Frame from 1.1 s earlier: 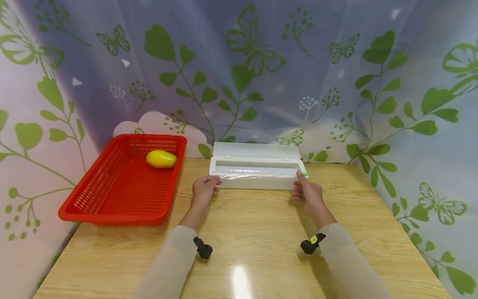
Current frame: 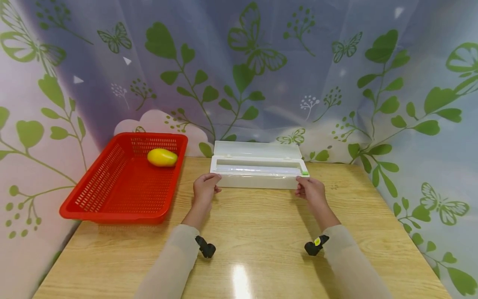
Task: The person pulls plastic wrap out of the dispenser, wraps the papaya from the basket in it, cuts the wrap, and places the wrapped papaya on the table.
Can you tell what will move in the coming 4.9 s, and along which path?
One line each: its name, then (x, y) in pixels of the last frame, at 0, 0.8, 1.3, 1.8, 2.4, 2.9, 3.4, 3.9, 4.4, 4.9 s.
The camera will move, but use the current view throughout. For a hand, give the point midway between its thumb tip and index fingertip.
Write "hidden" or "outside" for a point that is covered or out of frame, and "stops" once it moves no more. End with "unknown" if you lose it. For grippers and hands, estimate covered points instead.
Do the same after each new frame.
clear plastic wrap sheet: (258, 174) (258, 174) (258, 173) (258, 173) (258, 173) (259, 172) (259, 170) (259, 167) (259, 165) (259, 163)
left hand: (221, 174) (223, 175) (221, 173) (222, 173) (221, 172) (222, 169) (222, 165) (221, 161) (220, 156) (220, 151)
right hand: (294, 178) (294, 176) (295, 173) (295, 173) (295, 175) (296, 171) (296, 168) (297, 165) (299, 161) (300, 156)

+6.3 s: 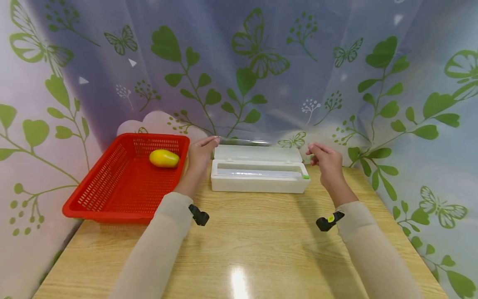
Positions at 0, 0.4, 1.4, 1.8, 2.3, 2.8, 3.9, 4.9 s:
clear plastic wrap sheet: (261, 158) (261, 155) (262, 150) (262, 147) (263, 144) (263, 140) (265, 151) (265, 198)
left hand: (220, 139) (220, 133) (219, 123) (218, 119) (217, 113) (217, 106) (210, 134) (203, 213)
right hand: (304, 145) (306, 140) (310, 130) (312, 126) (314, 119) (317, 113) (329, 136) (333, 212)

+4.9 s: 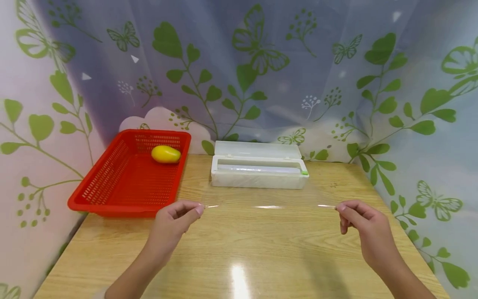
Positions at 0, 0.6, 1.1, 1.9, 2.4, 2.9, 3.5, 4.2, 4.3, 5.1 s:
clear plastic wrap sheet: (265, 192) (263, 208) (261, 215) stops
left hand: (205, 207) (206, 237) (206, 249) (210, 258) (210, 256) (210, 254) (211, 253) (209, 256) (208, 254) (182, 181)
right hand: (331, 205) (323, 236) (315, 253) (311, 258) (308, 253) (306, 250) stops

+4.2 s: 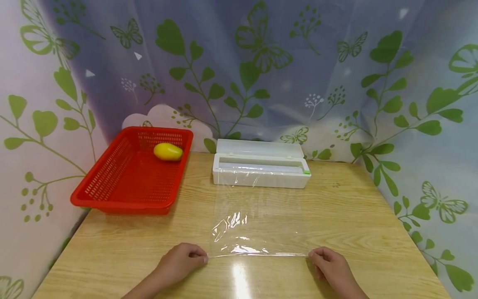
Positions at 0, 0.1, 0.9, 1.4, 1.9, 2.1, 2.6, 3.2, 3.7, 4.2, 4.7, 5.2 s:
left hand: (210, 254) (209, 252) (184, 179) (172, 147) (170, 131) (168, 128) (171, 131) (169, 134) (171, 141) (172, 144) (173, 145) (174, 148)

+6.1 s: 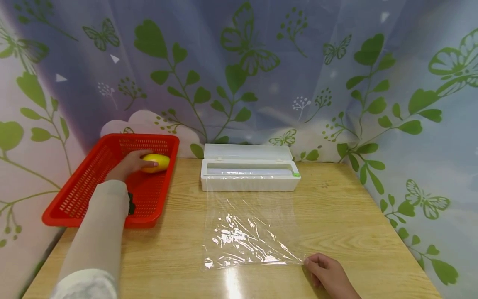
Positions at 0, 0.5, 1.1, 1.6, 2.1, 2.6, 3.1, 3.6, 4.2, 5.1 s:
yellow papaya: (155, 163) (155, 162) (155, 147) (164, 135) (185, 142) (209, 163) (233, 192) (250, 207) (253, 215) (254, 216)
clear plastic wrap sheet: (251, 222) (251, 222) (251, 222) (252, 221) (252, 222) (251, 222) (252, 222) (252, 224) (252, 229) (253, 231)
left hand: (160, 157) (161, 157) (159, 142) (168, 131) (188, 138) (210, 158) (233, 186) (249, 200) (251, 207) (252, 207)

